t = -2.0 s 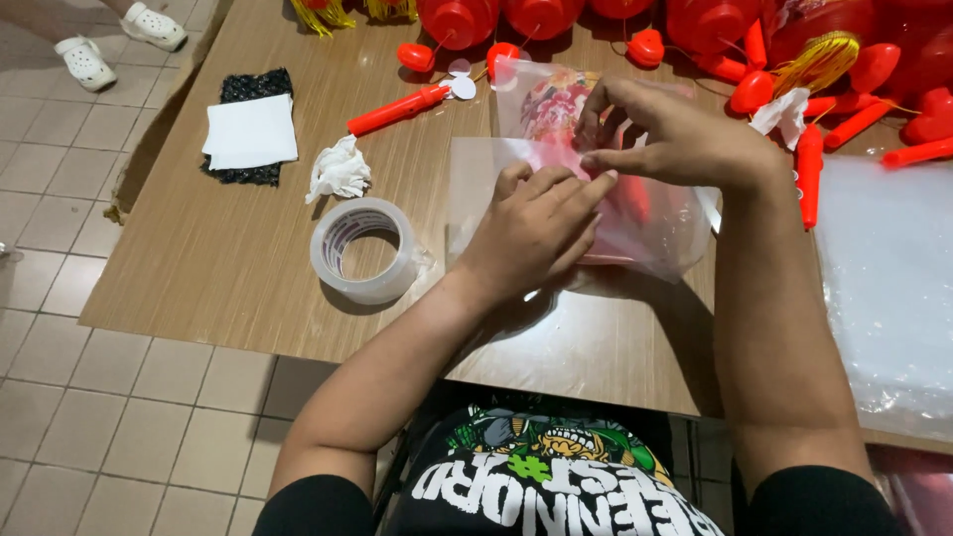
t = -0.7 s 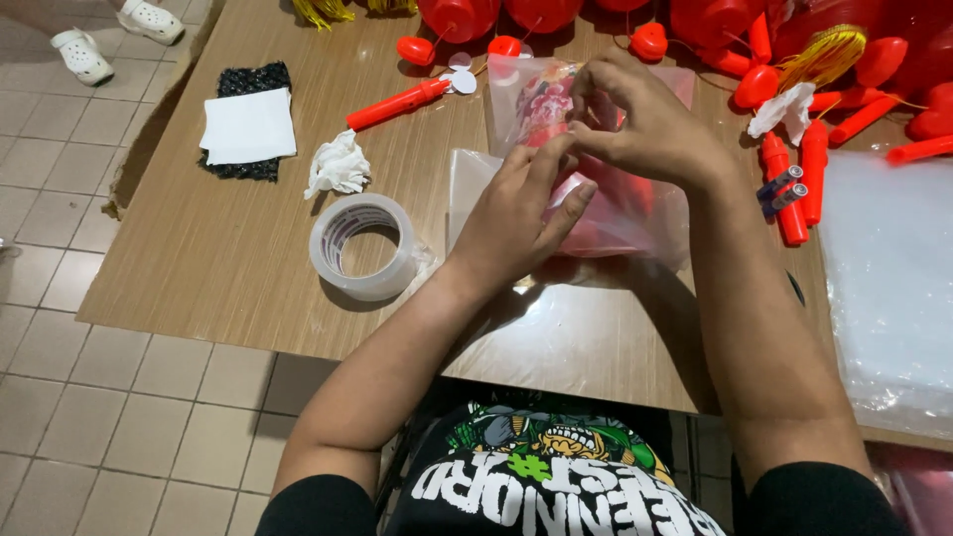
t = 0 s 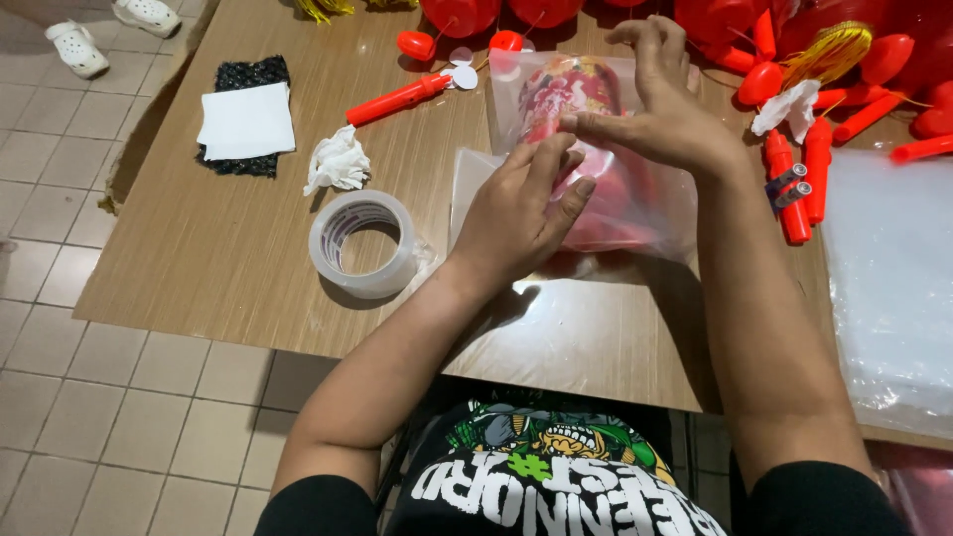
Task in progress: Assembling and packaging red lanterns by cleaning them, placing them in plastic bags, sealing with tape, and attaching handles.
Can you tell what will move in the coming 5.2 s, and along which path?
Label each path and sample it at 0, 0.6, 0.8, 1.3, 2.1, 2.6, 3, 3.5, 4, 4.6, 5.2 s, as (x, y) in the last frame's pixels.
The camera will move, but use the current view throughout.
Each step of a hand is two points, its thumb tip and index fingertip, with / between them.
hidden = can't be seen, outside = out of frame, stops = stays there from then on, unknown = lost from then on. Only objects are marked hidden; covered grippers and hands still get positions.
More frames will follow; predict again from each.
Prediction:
round white sticker: (465, 77) (465, 77) (465, 77) (465, 77) (465, 77) (460, 71) (456, 65) (561, 56) (617, 126) (592, 134) (592, 134)
left hand: (587, 182)/(574, 140) (591, 188)/(578, 129) (588, 189)/(574, 130) (462, 199)/(425, 149) (260, 243)/(232, 207) (261, 241)/(240, 208) (262, 238)/(242, 205) (260, 238)/(249, 199) (377, 247)/(363, 203) (380, 236)/(371, 208) (404, 288)/(388, 275)
right hand: (570, 121)/(605, 43) (577, 112)/(604, 55) (599, 78)/(624, 45) (601, 46)/(620, 19) (431, 76)/(425, 60) (459, 89)/(456, 78) (468, 60)/(446, 51) (575, 43)/(567, 34) (630, 116)/(640, 86) (630, 106)/(647, 87) (487, 322)/(484, 304)

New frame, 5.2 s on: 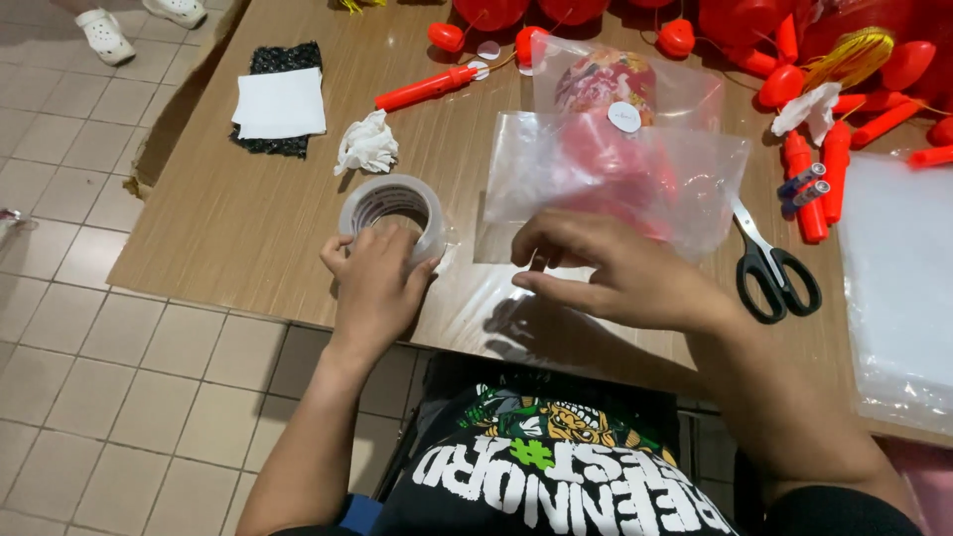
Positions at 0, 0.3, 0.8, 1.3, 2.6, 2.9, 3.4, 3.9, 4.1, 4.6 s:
roll of clear tape: (392, 222) (391, 224) (260, 175) (417, 206) (437, 213) (450, 221) (443, 225) (468, 213) (467, 214) (467, 205)
left hand: (432, 264)/(417, 250) (438, 264)/(419, 252) (334, 219)/(303, 228) (413, 240)/(405, 227) (439, 239)/(429, 231) (459, 250)/(445, 242) (471, 187)/(451, 122) (471, 133)/(450, 142) (455, 119)/(446, 137) (444, 113)/(452, 138)
right hand: (523, 284)/(519, 269) (489, 285)/(473, 257) (462, 280)/(452, 259) (424, 209)/(425, 173) (440, 177)/(454, 177) (447, 136)/(459, 177) (474, 107)/(465, 194) (483, 107)/(463, 174) (457, 150)/(466, 177) (457, 134)/(469, 165)

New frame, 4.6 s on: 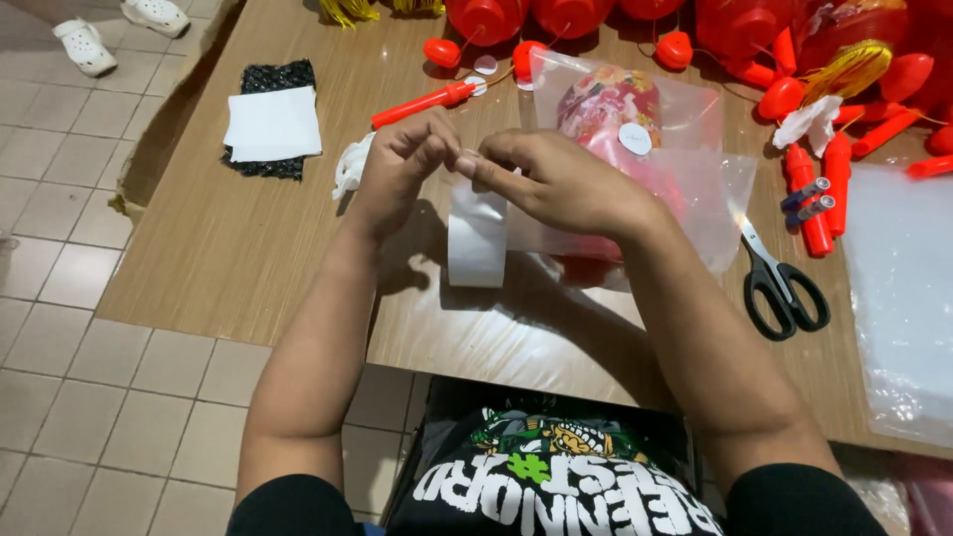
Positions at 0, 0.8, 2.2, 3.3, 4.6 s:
roll of clear tape: (478, 234) (460, 231) (434, 200) (449, 210) (431, 220)
left hand: (454, 143)/(461, 166) (465, 140)/(447, 157) (417, 132)/(438, 135) (361, 112)/(471, 111) (338, 115)/(460, 153)
right hand: (468, 165)/(479, 194) (470, 119)/(482, 186) (450, 142)/(446, 137) (443, 140)/(465, 140) (549, 108)/(563, 62)

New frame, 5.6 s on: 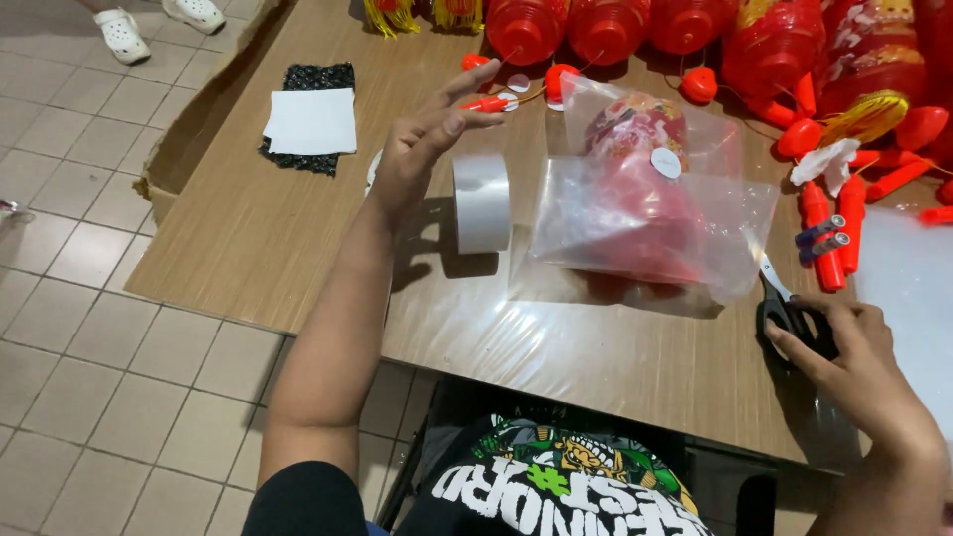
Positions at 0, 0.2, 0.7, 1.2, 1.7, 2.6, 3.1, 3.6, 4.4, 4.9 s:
roll of clear tape: (481, 204) (479, 205) (482, 203) (481, 209) (478, 212) (478, 212) (485, 217) (466, 203) (451, 228) (438, 219)
black-handled scissors: (785, 310) (782, 311) (798, 308) (784, 233) (624, 162) (590, 144) (605, 164) (712, 236) (812, 304) (940, 251)
left hand: (464, 119)/(502, 122) (459, 116)/(502, 126) (479, 133)/(515, 121) (418, 105)/(506, 134) (404, 103)/(512, 142) (401, 99)/(510, 143) (501, 251)/(446, 112) (498, 244)/(440, 107) (509, 224)/(487, 104) (663, 185)/(707, 103)
right hand: (779, 335)/(793, 299) (785, 341)/(794, 301) (816, 335)/(829, 303) (794, 297)/(828, 218) (678, 208)/(658, 147) (644, 182)/(633, 144) (662, 200)/(645, 161) unknown

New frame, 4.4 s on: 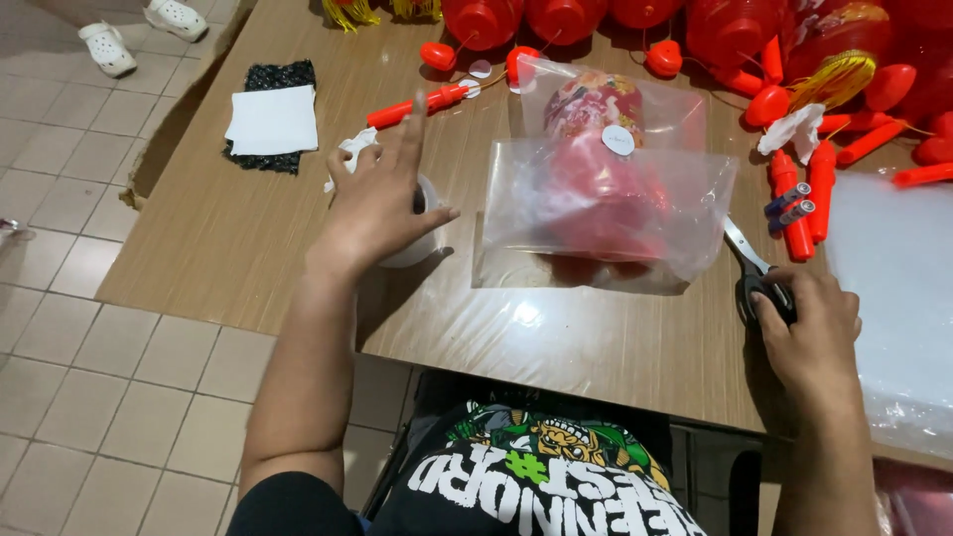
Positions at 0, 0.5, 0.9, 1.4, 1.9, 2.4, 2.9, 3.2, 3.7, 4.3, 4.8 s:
clear plastic bag with red lantern: (608, 174) (608, 174) (625, 174) (623, 167) (627, 159) (631, 154) (637, 164) stops
black-handled scissors: (755, 275) (796, 213) stops
left hand: (460, 212)/(422, 94) (607, 164)/(636, 77) (598, 175)/(616, 91) (593, 170)/(605, 90) (602, 176)/(602, 90) (602, 176)/(605, 89) (594, 184)/(633, 122) (585, 181)/(633, 114) (575, 164)/(616, 91) (607, 192)/(623, 165) (606, 185)/(617, 164)
right hand: (761, 298)/(768, 282) (705, 196)/(707, 188) (609, 144)/(609, 137) (618, 159)/(611, 143) (636, 140)/(622, 129) (667, 122)/(648, 113) (647, 136)/(635, 99) (648, 129)/(645, 91) (652, 139)/(646, 119) (744, 86)/(775, 76) (708, 96)/(740, 77)

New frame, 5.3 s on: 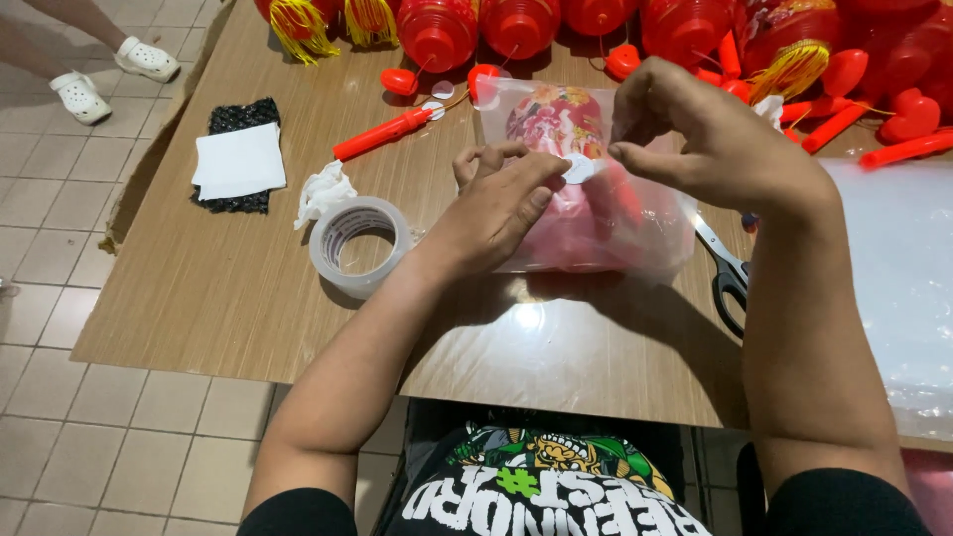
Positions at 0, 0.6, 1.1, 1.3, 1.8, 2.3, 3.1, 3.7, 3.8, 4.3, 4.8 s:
left hand: (547, 190)/(569, 169) (552, 200)/(573, 179) (553, 198)/(570, 183) (550, 198)/(569, 181) (553, 197)/(576, 178) (552, 196)/(573, 183) (550, 195)/(574, 180) (548, 195)/(575, 177) (550, 195)/(575, 177) (523, 178)/(545, 169) (478, 146)/(498, 140)
right hand: (617, 151)/(621, 126) (587, 174)/(589, 154) (578, 181)/(583, 160) (578, 184)/(581, 161) (583, 191)/(580, 140) (585, 185)/(580, 171) (616, 138)/(580, 144) (622, 130)/(594, 150) (620, 130)/(593, 149) (606, 142)/(585, 173) (676, 85)/(692, 22)

